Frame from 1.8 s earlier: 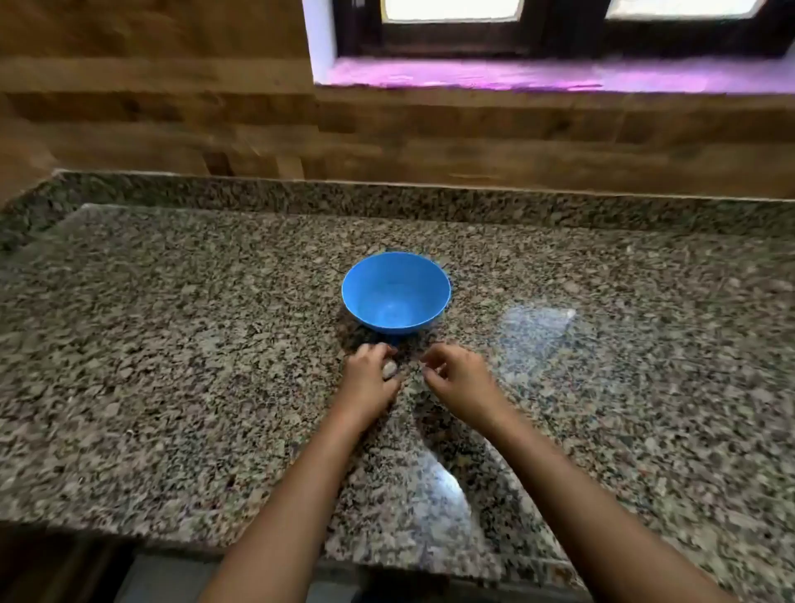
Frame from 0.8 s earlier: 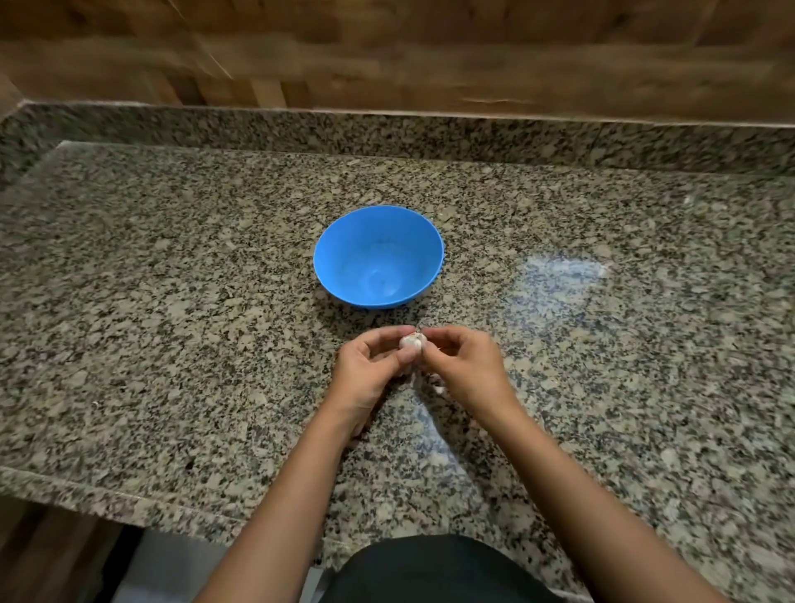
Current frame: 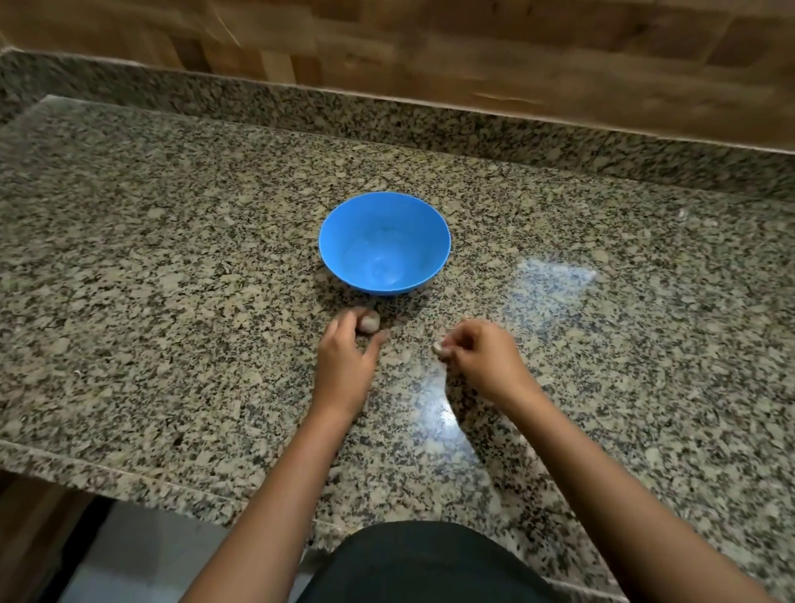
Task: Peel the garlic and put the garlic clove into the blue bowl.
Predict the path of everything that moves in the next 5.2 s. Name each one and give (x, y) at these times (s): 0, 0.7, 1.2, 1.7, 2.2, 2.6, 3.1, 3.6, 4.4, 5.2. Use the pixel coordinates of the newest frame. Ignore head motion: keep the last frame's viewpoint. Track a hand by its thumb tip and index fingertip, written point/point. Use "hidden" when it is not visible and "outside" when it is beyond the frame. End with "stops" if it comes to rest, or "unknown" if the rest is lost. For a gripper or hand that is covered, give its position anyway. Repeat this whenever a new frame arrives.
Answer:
garlic clove: (441, 349) (445, 361) (459, 367) (453, 362) (456, 359) (457, 361) (463, 351) (455, 350) (462, 353) (454, 352)
left hand: (386, 328)/(367, 309) (439, 362)/(445, 347) (450, 380)/(447, 336) (443, 363)/(449, 351) (452, 350)/(454, 355) (444, 353)/(450, 358) (454, 352)/(456, 346) (454, 353)/(459, 351) (453, 353)/(457, 355) (445, 341)/(450, 350)
right hand: (449, 347)/(441, 349) (451, 363)/(445, 362) (456, 365)/(459, 370) (455, 366)/(453, 368) (456, 366)/(445, 363) (457, 365)/(445, 362) (465, 351)/(449, 356) (453, 355)/(445, 348) (460, 358)/(458, 352) (459, 351)/(455, 371)

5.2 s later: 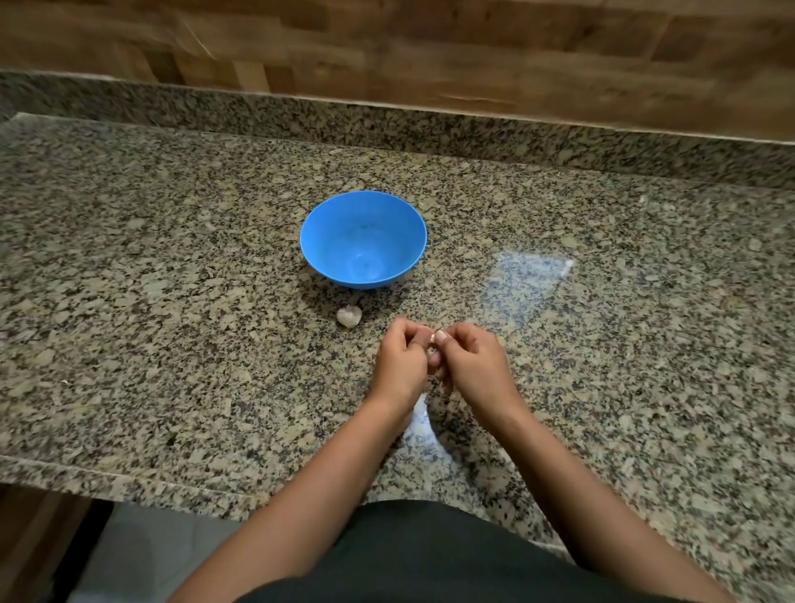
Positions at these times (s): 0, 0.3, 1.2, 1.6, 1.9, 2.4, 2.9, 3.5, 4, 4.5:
garlic clove: (435, 337) (443, 336) (442, 341) (444, 336) (447, 330) (447, 347) stops
left hand: (426, 328)/(431, 336) (423, 334)/(431, 336) (416, 338)/(429, 335) (436, 331)/(444, 340) (446, 327)/(444, 333) (428, 349)/(432, 343) (446, 341)/(444, 339) stops
right hand: (439, 336)/(436, 355) (443, 339)/(438, 350) (443, 344)/(435, 350) (449, 340)/(442, 346) (452, 330)/(441, 332) (452, 343)/(447, 344) (446, 350)/(439, 336) (445, 346)/(440, 336) (450, 354)/(448, 343) (456, 357)/(443, 343)

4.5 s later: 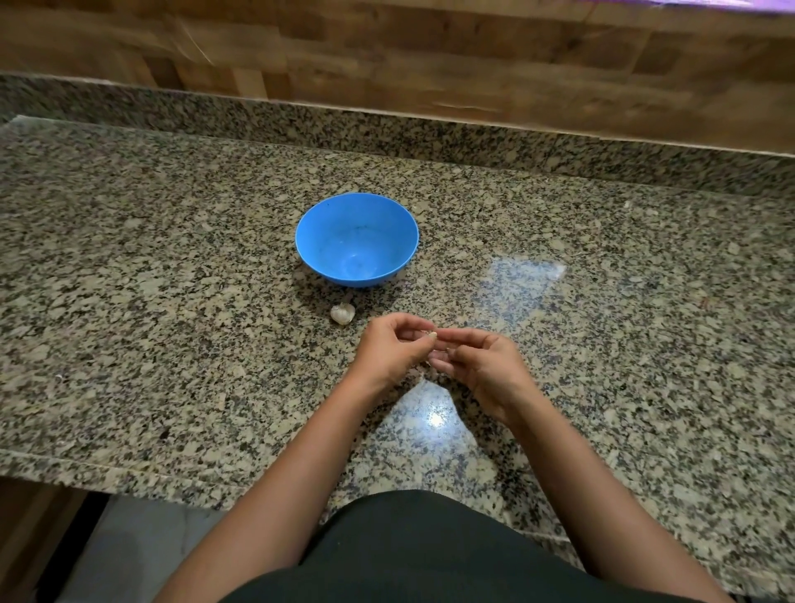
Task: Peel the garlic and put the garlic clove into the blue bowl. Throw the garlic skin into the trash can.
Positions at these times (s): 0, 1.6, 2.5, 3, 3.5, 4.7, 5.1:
garlic clove: (436, 338) (411, 328) hidden hidden hidden hidden (420, 325)
papery garlic skin: hidden (369, 387) outside hidden hidden hidden hidden
left hand: (432, 340)/(433, 329) (358, 391)/(364, 380) outside outside outside (340, 346)/(351, 346) (359, 313)/(370, 309)
right hand: (446, 352)/(434, 338) (388, 394)/(377, 386) outside outside outside (407, 354)/(413, 335) (412, 321)/(426, 311)

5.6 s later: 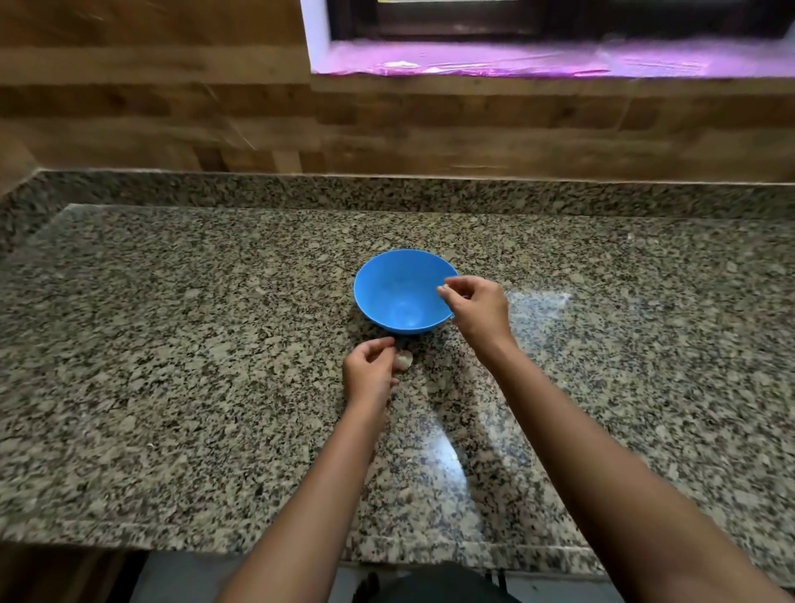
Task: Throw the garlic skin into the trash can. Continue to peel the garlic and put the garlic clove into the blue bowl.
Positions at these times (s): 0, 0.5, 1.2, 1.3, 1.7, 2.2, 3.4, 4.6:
garlic bulb: (402, 359) (417, 361) (429, 376) (426, 378) (412, 378) (394, 379) stops
garlic clove: (441, 290) (393, 315) stops
left hand: (389, 350)/(391, 343) (424, 368)/(420, 350) (438, 383)/(439, 361) (435, 383)/(434, 362) (406, 388)/(393, 353) (436, 409)/(429, 381) (459, 408)/(453, 410) (448, 394)/(453, 407)
right hand: (440, 284)/(445, 278) (436, 366)/(435, 361) (437, 368)/(440, 369) (439, 371)/(440, 372) (454, 395)/(457, 395) (462, 393)/(458, 392) (462, 388)/(455, 387) (465, 401)/(462, 396)

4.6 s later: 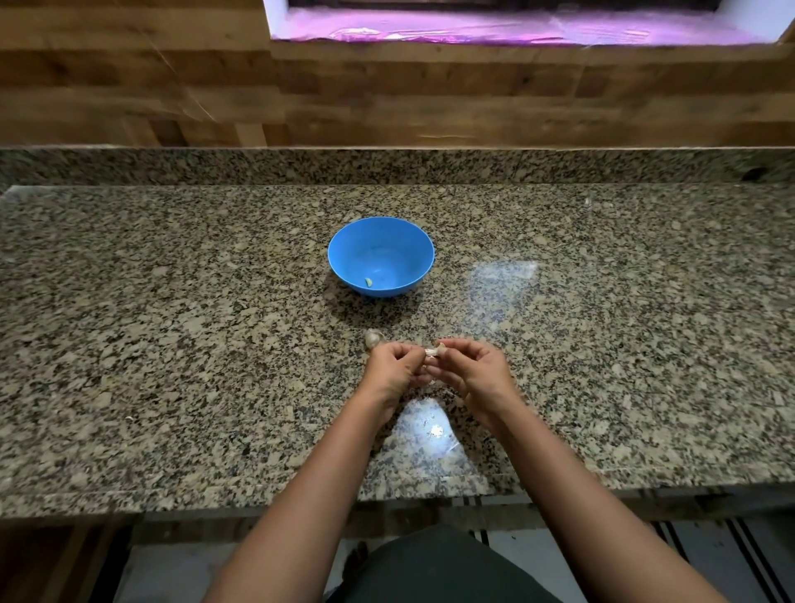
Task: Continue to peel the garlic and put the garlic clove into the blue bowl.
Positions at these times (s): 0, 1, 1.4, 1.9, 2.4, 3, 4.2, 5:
garlic clove: (432, 352) (432, 354) (439, 353) (437, 342) (439, 339) (443, 338) (438, 343) (440, 348)
left hand: (424, 348)/(430, 359) (428, 349)/(437, 359) (436, 346)/(437, 348) (432, 335)/(434, 343) (432, 337)/(438, 338) (444, 340)/(448, 342) (435, 329)/(435, 336) (438, 331)/(440, 340)
right hand: (441, 352)/(438, 347) (444, 357)/(437, 360) (439, 356)/(434, 355) (444, 343)/(442, 345) (447, 340)/(442, 341) (447, 336)/(442, 335) (441, 347)/(435, 357) (448, 353)/(438, 360)

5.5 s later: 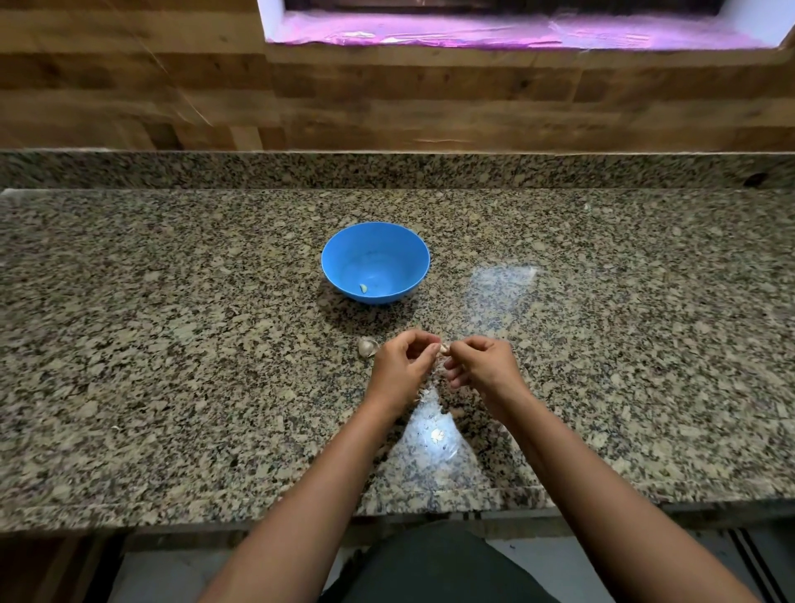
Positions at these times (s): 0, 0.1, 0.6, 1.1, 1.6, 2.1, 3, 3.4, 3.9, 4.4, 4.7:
left hand: (437, 344)/(440, 341) (434, 345)/(439, 337) (433, 353)/(436, 346) (440, 348)/(441, 344) (441, 349)/(442, 344) (433, 346)/(431, 343) (437, 346)/(436, 343) (437, 343)/(434, 340) (447, 348)/(444, 337) (453, 352)/(448, 338) (441, 356)/(447, 345)
right hand: (448, 347)/(443, 357) (448, 348)/(443, 357) (435, 353)/(433, 350) (442, 347)/(449, 335) (444, 350)/(444, 336) (443, 350)/(443, 336) (438, 353)/(435, 335) (440, 353)/(442, 336) (446, 350)/(443, 344) stops

